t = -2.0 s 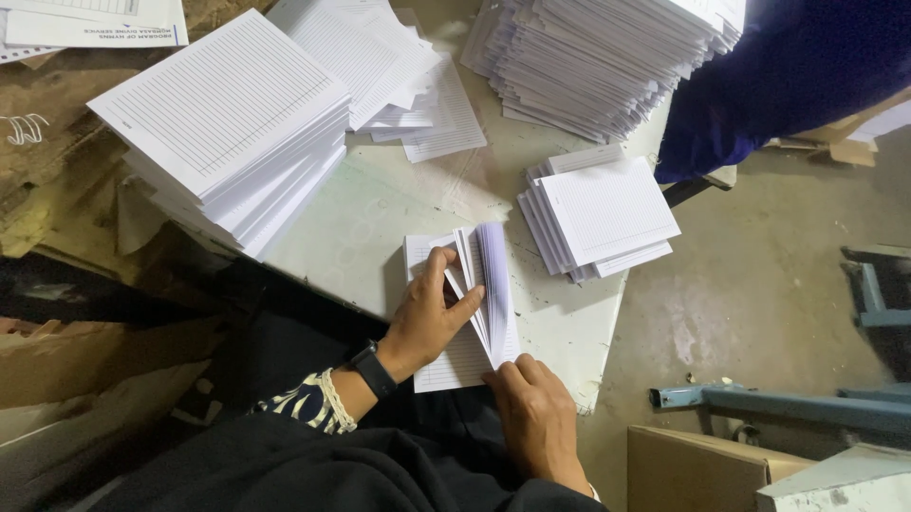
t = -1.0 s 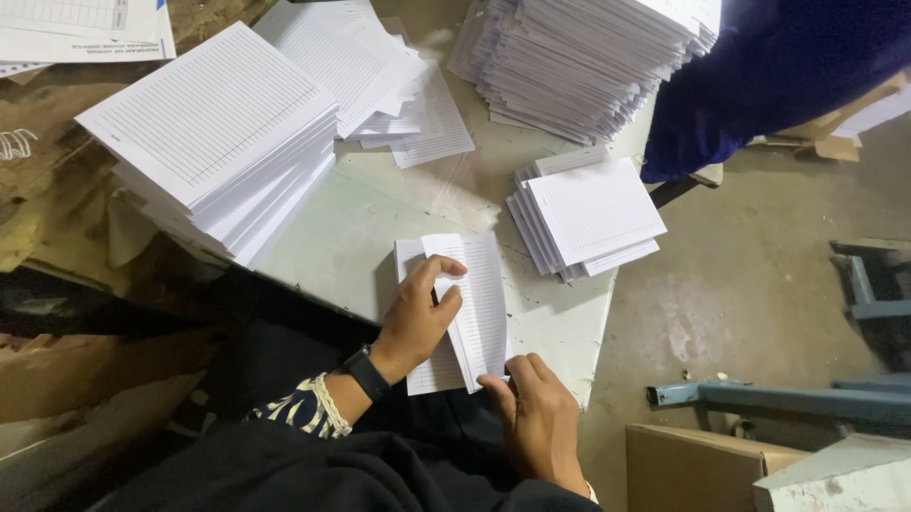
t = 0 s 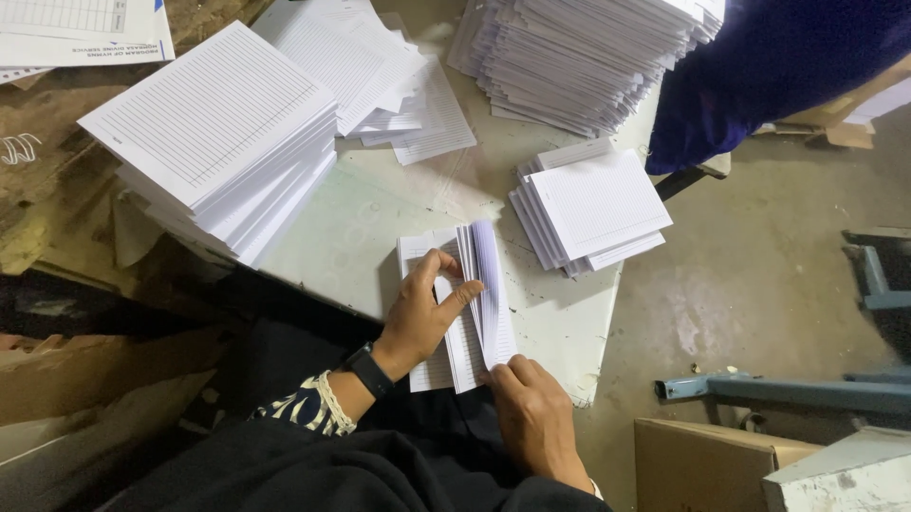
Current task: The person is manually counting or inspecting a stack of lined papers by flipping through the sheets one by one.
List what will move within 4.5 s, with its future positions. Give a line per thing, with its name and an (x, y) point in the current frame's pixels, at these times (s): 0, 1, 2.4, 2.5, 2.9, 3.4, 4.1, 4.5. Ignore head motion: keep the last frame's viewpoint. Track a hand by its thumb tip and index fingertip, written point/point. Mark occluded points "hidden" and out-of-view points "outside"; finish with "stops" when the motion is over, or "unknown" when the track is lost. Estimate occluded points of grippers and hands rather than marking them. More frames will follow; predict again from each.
left hand: (479, 285)/(459, 275) (481, 285)/(461, 275) (481, 285)/(460, 275) (481, 284)/(458, 275) (474, 281)/(456, 277) (456, 280)/(443, 267) (480, 286)/(459, 278) (464, 279)/(452, 285)

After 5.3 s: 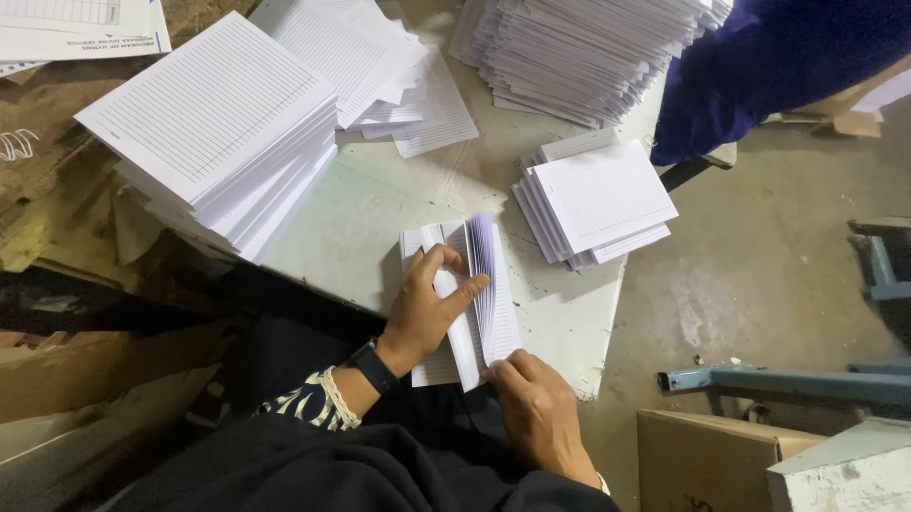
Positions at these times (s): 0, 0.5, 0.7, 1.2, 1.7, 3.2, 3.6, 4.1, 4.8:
left hand: (483, 281)/(462, 271) (468, 277)/(457, 272) (460, 282)/(444, 239) (488, 283)/(462, 274) (482, 280)/(458, 273) (473, 277)/(461, 274) (461, 281)/(469, 263) (487, 286)/(466, 275) (469, 279)/(457, 274)
right hand: (498, 372)/(491, 381) (496, 374)/(497, 383) (500, 363)/(519, 375) (499, 374)/(490, 382) (495, 374)/(490, 380) (498, 374)/(493, 383) (498, 368)/(511, 383) (498, 377)/(489, 380) (499, 365)/(514, 381)

